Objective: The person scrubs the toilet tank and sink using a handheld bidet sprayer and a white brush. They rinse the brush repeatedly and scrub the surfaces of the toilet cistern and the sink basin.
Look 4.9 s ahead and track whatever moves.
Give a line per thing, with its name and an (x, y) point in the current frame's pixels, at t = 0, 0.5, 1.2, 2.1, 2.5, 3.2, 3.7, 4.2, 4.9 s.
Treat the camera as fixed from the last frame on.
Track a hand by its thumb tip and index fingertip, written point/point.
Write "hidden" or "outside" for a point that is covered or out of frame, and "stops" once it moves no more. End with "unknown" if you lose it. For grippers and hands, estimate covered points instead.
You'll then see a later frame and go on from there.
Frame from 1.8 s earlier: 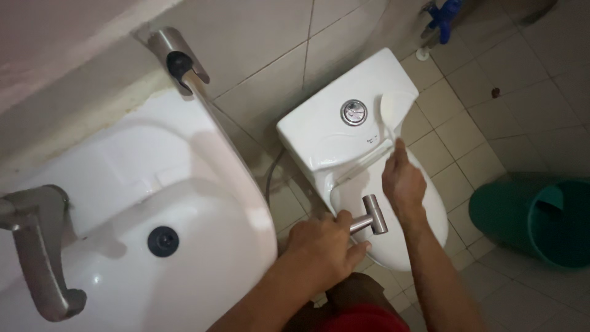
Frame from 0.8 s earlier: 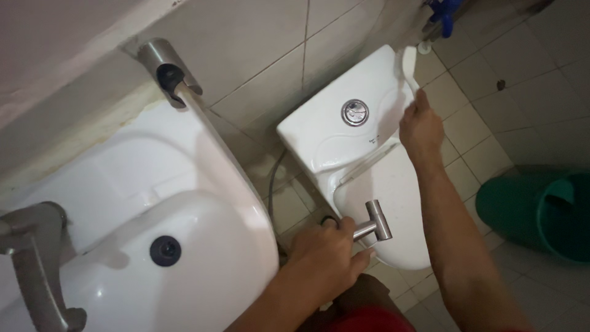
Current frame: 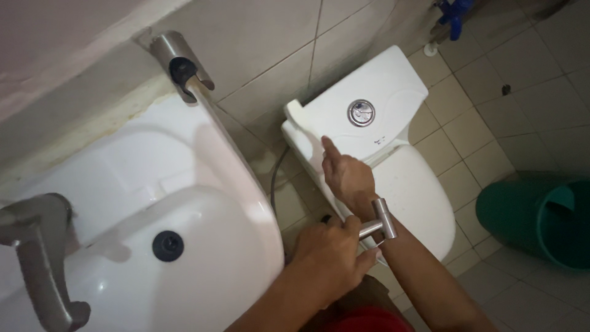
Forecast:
white scrub brush: (306, 126) (373, 79) (415, 84) (306, 126) (382, 72) (316, 148) (365, 171) (320, 138) (380, 85)
left hand: (378, 253)/(350, 238) (376, 254)/(351, 234) (379, 256)/(351, 237) (378, 255)/(351, 238) (378, 253)/(353, 236) (379, 255)/(354, 236) (377, 257)/(352, 237) (382, 252)/(358, 241) (380, 252)/(362, 246)
right hand: (327, 158)/(327, 138) (388, 106)/(391, 91) (420, 113)/(426, 99) (334, 157)/(332, 135) (395, 100)/(398, 87) (342, 183)/(340, 160) (394, 217)/(391, 184) (344, 168)/(343, 148) (395, 111)/(398, 96)

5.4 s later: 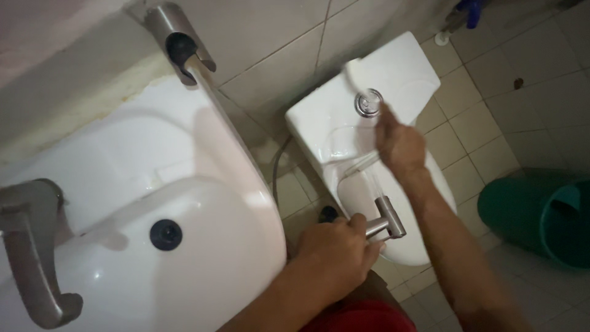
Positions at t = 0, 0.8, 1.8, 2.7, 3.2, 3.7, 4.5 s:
metal handheld bidet sprayer: (379, 225) (357, 228) (366, 225) (349, 252) (356, 254) (356, 265) (321, 271)
white scrub brush: (360, 87) (310, 154) (332, 174) (321, 183) (329, 184) stops
left hand: (380, 246)/(356, 235) (356, 257)/(336, 227) (368, 251)/(343, 232) (339, 289)/(329, 267) (335, 323)/(334, 284) (322, 307)/(321, 296) (322, 286)/(311, 265)
right hand: (379, 123)/(382, 106) (335, 195)/(329, 174) (347, 223)/(349, 224) (328, 239)/(334, 221) (335, 235)/(347, 217) (349, 230)/(346, 199) (347, 215)/(341, 195)

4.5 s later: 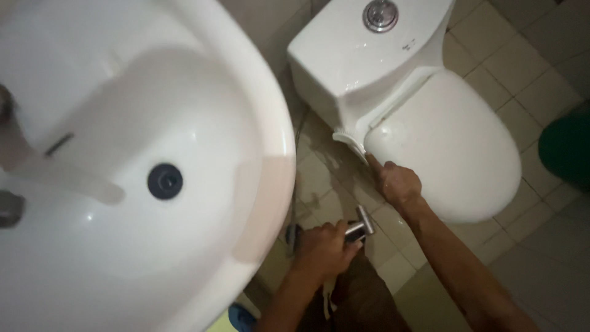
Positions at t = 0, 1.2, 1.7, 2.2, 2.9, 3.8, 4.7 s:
metal handheld bidet sprayer: (357, 229) (342, 230) (343, 234) (342, 233) (353, 293) (355, 239) (387, 190)
white scrub brush: (353, 144) hidden (330, 139) (347, 150) (433, 171) (331, 88) outside
left hand: (360, 245)/(344, 225) (344, 243)/(339, 237) (335, 251)/(332, 234) (336, 250)/(330, 232) (352, 324)/(335, 284) (361, 272)/(338, 237) (406, 220)/(369, 194)
right hand: (378, 173)/(367, 152) (335, 160)/(337, 140) (341, 166)/(335, 137) (358, 178)/(352, 157) (437, 213)/(452, 197) (350, 128)/(351, 103) outside

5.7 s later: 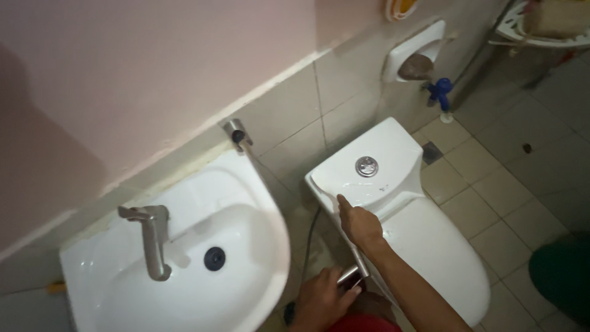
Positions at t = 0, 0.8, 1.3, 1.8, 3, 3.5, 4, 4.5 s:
metal handheld bidet sprayer: (350, 273) (358, 269) (354, 254) (357, 253) (358, 261) stops
white scrub brush: (326, 189) (332, 184) (381, 144) (365, 152) (337, 178) (327, 176) (346, 163) (401, 140)
left hand: (359, 291)/(342, 272) (364, 286)/(346, 273) (360, 272)/(341, 256) (362, 271)/(347, 258) (362, 279)/(347, 261) stops
right hand: (342, 210)/(341, 196) (351, 204)/(349, 189) (392, 165)/(396, 152) (376, 174)/(379, 159) (354, 202)/(353, 186) (344, 199)/(343, 182) (362, 181)/(365, 186) (407, 161)/(412, 151)

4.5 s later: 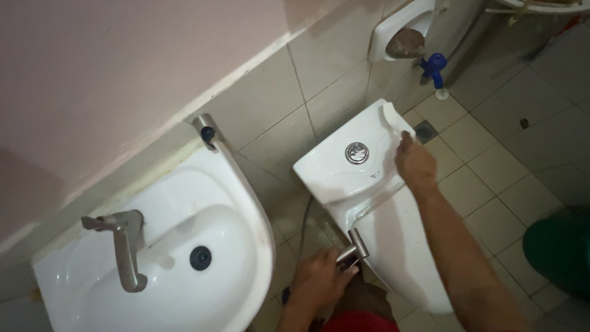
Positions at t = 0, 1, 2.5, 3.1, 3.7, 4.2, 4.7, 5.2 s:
metal handheld bidet sprayer: (349, 252) (346, 242) (353, 242) (360, 236) (403, 249) (398, 256) (398, 256) (374, 258)
white scrub brush: (394, 123) (343, 141) (324, 167) (388, 123) (400, 132) (396, 150) (397, 147) (391, 168)
left hand: (355, 270)/(338, 257) (352, 257)/(337, 246) (360, 258)/(346, 244) (363, 248)/(351, 241) (400, 267)/(388, 251) (397, 272)/(385, 257) (397, 271)/(383, 258) (371, 278)/(361, 263)
right hand: (401, 145)/(406, 134) (361, 158)/(366, 156) (347, 189)/(344, 172) (401, 147)/(403, 134) (408, 155)/(411, 144) (403, 173)/(406, 161) (407, 170)/(410, 159) (407, 203)/(411, 185)

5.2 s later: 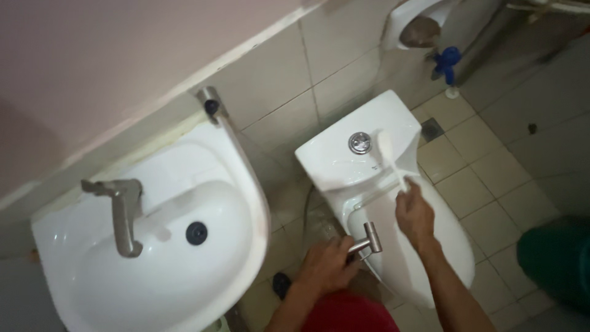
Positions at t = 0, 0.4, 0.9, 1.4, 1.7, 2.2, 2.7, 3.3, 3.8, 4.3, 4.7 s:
metal handheld bidet sprayer: (362, 243) (341, 248) (336, 246) (338, 247) (333, 244) (324, 254) (276, 268) (259, 285) (248, 301) (258, 286) (265, 292)
white scrub brush: (391, 159) (338, 182) (334, 146) (411, 115) (386, 141) (334, 177) (272, 144) (285, 168) (303, 222) (302, 230) (296, 191)
left hand: (357, 263)/(349, 247) (330, 261)/(328, 252) (327, 262)/(325, 251) (331, 263)/(326, 254) (332, 261)/(326, 253) (339, 284)/(321, 257) (295, 287)/(271, 264) (273, 302)/(249, 273) (258, 326)/(237, 281) (270, 310)/(241, 274) (278, 301)/(247, 273)
right hand: (401, 194)/(408, 178) (353, 214)/(351, 194) (351, 166)/(350, 154) (418, 134)/(421, 123) (401, 167)/(402, 154) (366, 205)/(360, 191) (307, 168)/(299, 161) (320, 190)/(310, 185) (333, 256)/(324, 245) (332, 266)/(323, 256) (333, 216)/(321, 212)

